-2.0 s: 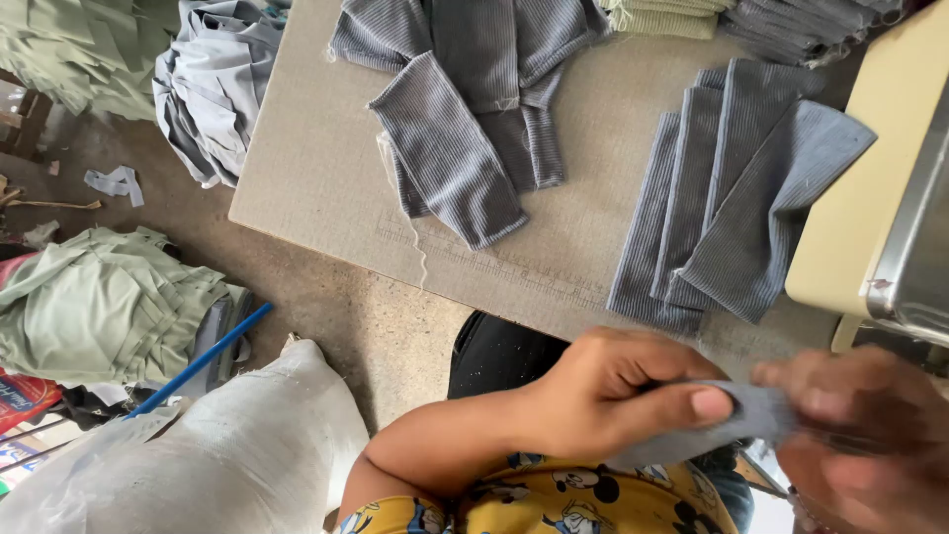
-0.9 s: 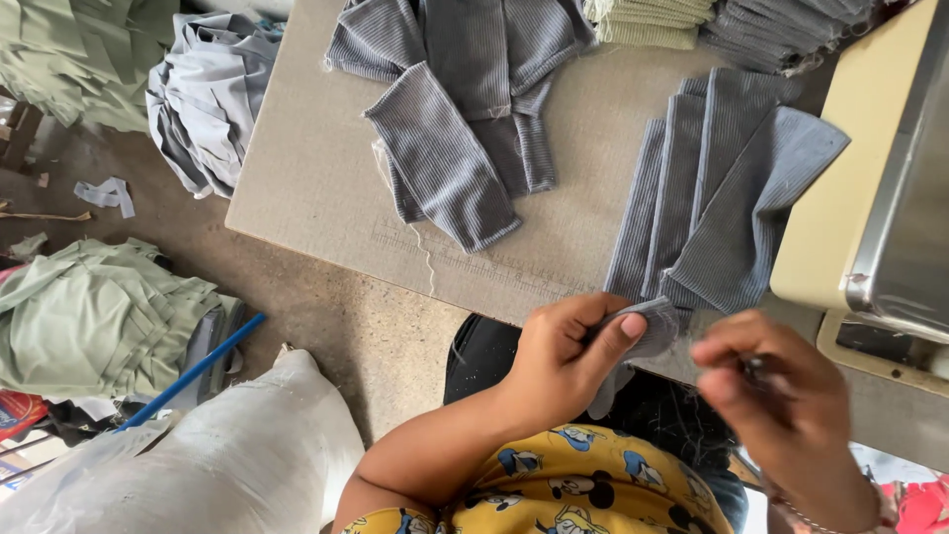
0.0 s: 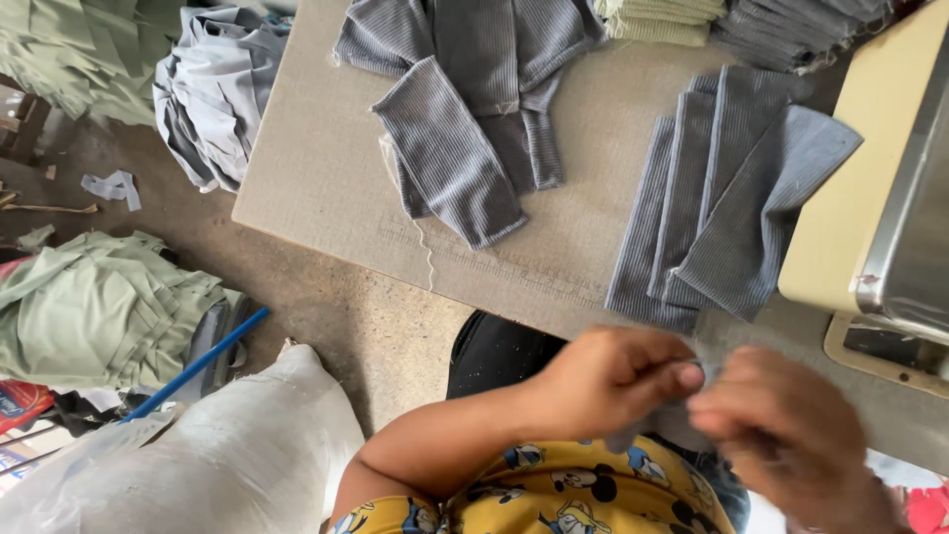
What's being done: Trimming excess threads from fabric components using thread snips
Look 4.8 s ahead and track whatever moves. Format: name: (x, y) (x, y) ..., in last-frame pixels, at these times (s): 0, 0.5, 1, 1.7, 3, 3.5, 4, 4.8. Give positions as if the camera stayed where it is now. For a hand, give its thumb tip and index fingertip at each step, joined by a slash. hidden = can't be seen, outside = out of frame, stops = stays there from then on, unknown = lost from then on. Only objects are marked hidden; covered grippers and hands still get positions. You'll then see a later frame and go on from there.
thread snips: (764, 442) (762, 400) (856, 378) (739, 355) (759, 401) (771, 437) (800, 378) (721, 340)
gray ribbed fabric cuff: (675, 403) (673, 372) (648, 364) (646, 360) (649, 338) (669, 390) (641, 356) (637, 335)
left hand: (671, 353)/(669, 370) (678, 344)/(659, 369) (670, 366)/(667, 356) (665, 350)/(671, 343) (660, 339)/(645, 347) (684, 394)/(681, 382) (657, 341)/(644, 342) (658, 339)/(642, 345)
right hand: (746, 399)/(748, 400) (710, 365)/(721, 330) (799, 389)/(850, 342) (709, 355)/(745, 332) (698, 366)/(707, 349) (730, 434)/(723, 436) (764, 398)/(797, 337) (708, 338)/(719, 313)

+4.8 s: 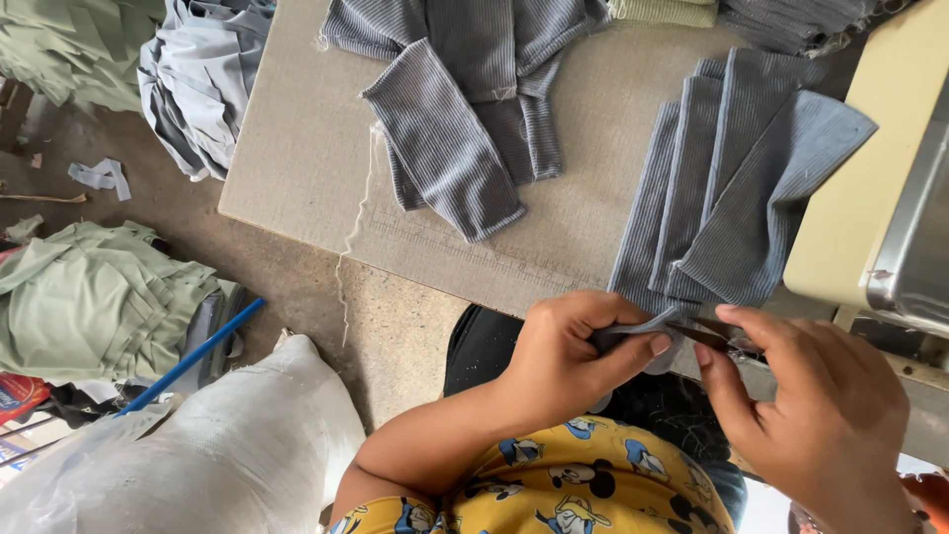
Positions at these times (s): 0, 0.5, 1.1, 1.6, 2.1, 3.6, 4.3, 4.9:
thread snips: (727, 340) (867, 391) (869, 522) (735, 369) (758, 345) (759, 351) (737, 343) (893, 385)
gray ribbed fabric cuff: (641, 335) (643, 332) (635, 327) (635, 335) (645, 345) (647, 357) stops
left hand: (662, 340)/(646, 346) (661, 333)/(645, 342) (654, 318)/(636, 328) (661, 335)/(652, 333) (653, 311)/(647, 328) (658, 330)/(658, 341) stops
right hand: (713, 338)/(725, 312) (781, 373)/(798, 335) (799, 493)/(810, 516) (687, 338)/(681, 332) (726, 340)/(732, 309) (715, 361)/(736, 325) (720, 341)/(743, 320) (845, 379)/(856, 383)

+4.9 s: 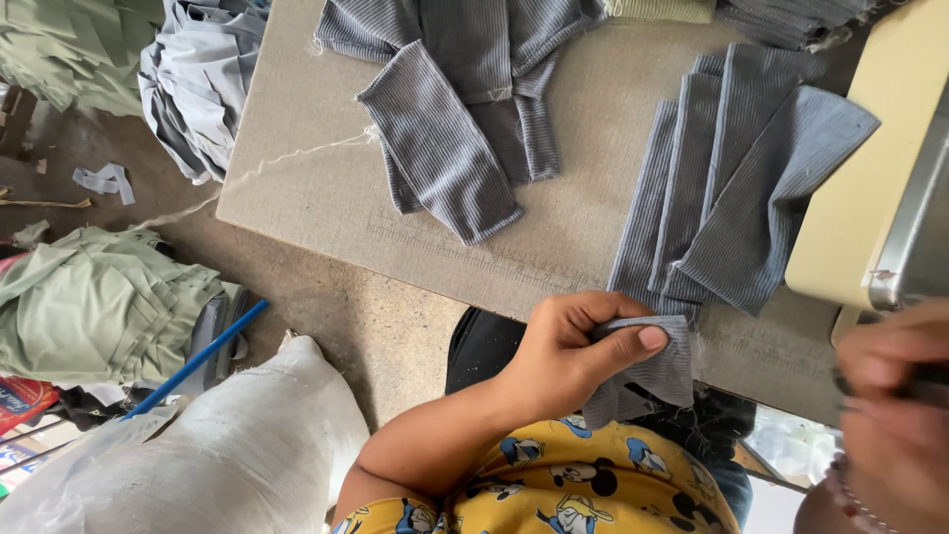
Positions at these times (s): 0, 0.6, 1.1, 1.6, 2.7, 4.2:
thread snips: (897, 386) (750, 395) (739, 366) (781, 386) (838, 392) (729, 400)
gray ribbed fabric cuff: (647, 363) (656, 348) (646, 345) (668, 341) (689, 345) (676, 368)
left hand: (658, 334)/(653, 344) (664, 343)/(660, 336) (647, 318)/(641, 328) (645, 336)/(672, 332) (636, 363)/(648, 377) (642, 376)/(654, 383)
right hand: (848, 380)/(860, 384) (721, 345)/(712, 357) (695, 372)/(730, 329) (700, 394)/(713, 319) (774, 433)/(806, 361) (680, 419)/(737, 414)

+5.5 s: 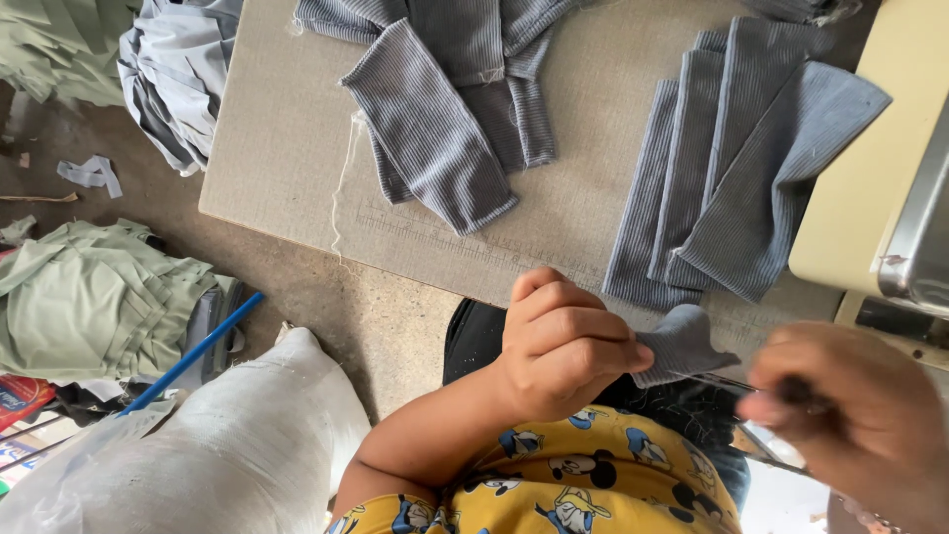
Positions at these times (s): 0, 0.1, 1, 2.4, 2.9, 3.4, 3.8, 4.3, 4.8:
thread snips: (798, 393) (830, 386) (824, 380) (752, 342) (878, 397) (893, 417) (853, 402) (810, 387) outside
gray ribbed fabric cuff: (678, 349) (676, 350) (672, 343) (667, 323) (663, 318) (671, 321) (674, 318) (679, 316) (705, 332)
left hand: (637, 347)/(646, 351) (637, 347)/(646, 354) (660, 340)/(649, 324) (655, 317)/(676, 308) (641, 298)/(661, 293) (649, 307)/(663, 298) (658, 304)/(672, 299) (695, 329)/(709, 304) (734, 328)/(748, 314)
right hand: (741, 411)/(759, 395) (800, 407)/(787, 372) (782, 398)/(773, 364) (708, 335)/(756, 317) outside/(943, 364) (790, 330)/(799, 377) (919, 381)/(938, 376) (723, 352)/(751, 329) (944, 468)/(913, 464)

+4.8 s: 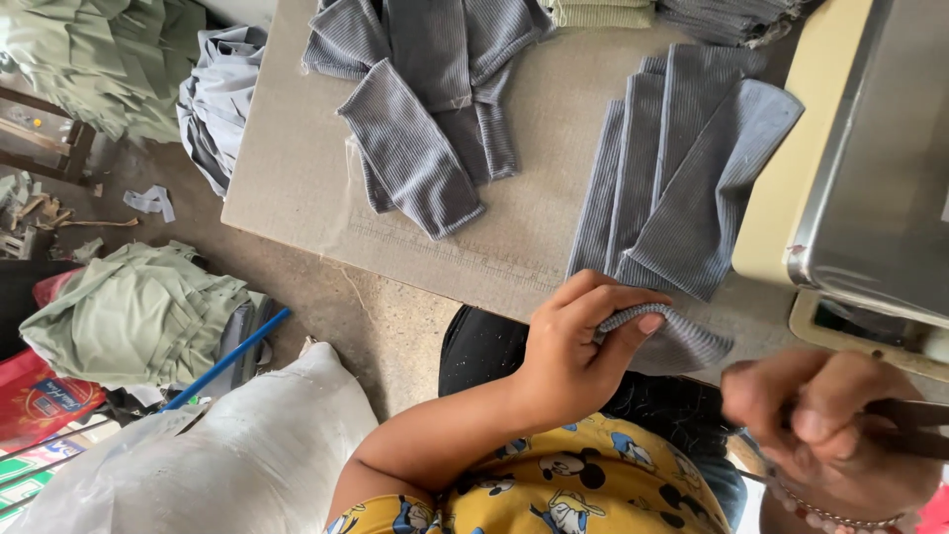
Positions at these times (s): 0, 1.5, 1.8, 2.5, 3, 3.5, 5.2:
thread snips: (887, 423) hidden (897, 387) hidden hidden hidden (934, 421)
gray ribbed fabric cuff: (670, 335) (664, 161) stops
left hand: (652, 315)/(664, 301) (742, 229)/(733, 145) (752, 443)/(755, 319) (659, 441)/(685, 430) (688, 533)/(721, 532) (719, 459)/(736, 421) (750, 520)/(721, 480)
right hand: (810, 429)/(783, 426) outside/(929, 403) (936, 414)/(828, 310) (940, 448)/(919, 389) (847, 445)/(815, 375) outside (854, 434)/(879, 330)

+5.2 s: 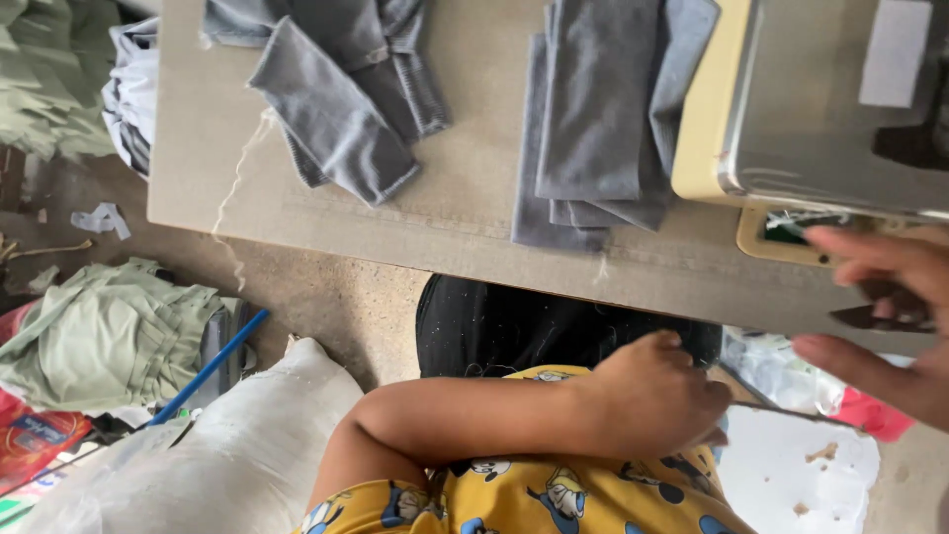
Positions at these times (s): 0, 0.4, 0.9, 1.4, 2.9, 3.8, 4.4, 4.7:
thread snips: (882, 316) (568, 245) (561, 247) (631, 207) (606, 223) (593, 233) (585, 237) (583, 241)
gray ribbed fabric cuff: (334, 111) (334, 111) (482, 261) (554, 257) (496, 259) stops
left hand: (722, 441)/(691, 408) (494, 275)/(487, 253) (438, 248)/(459, 234) (510, 241)/(518, 210) (460, 235)/(453, 252) (502, 258)/(450, 258) (501, 253)/(456, 262) (506, 255)/(458, 264)
right hand: (809, 342)/(825, 235) (535, 259)/(497, 255) (510, 286)/(507, 166) (571, 234)/(581, 233) (576, 241)/(601, 192) (569, 239)/(585, 205) (562, 244)/(581, 212) (560, 250)/(578, 213)

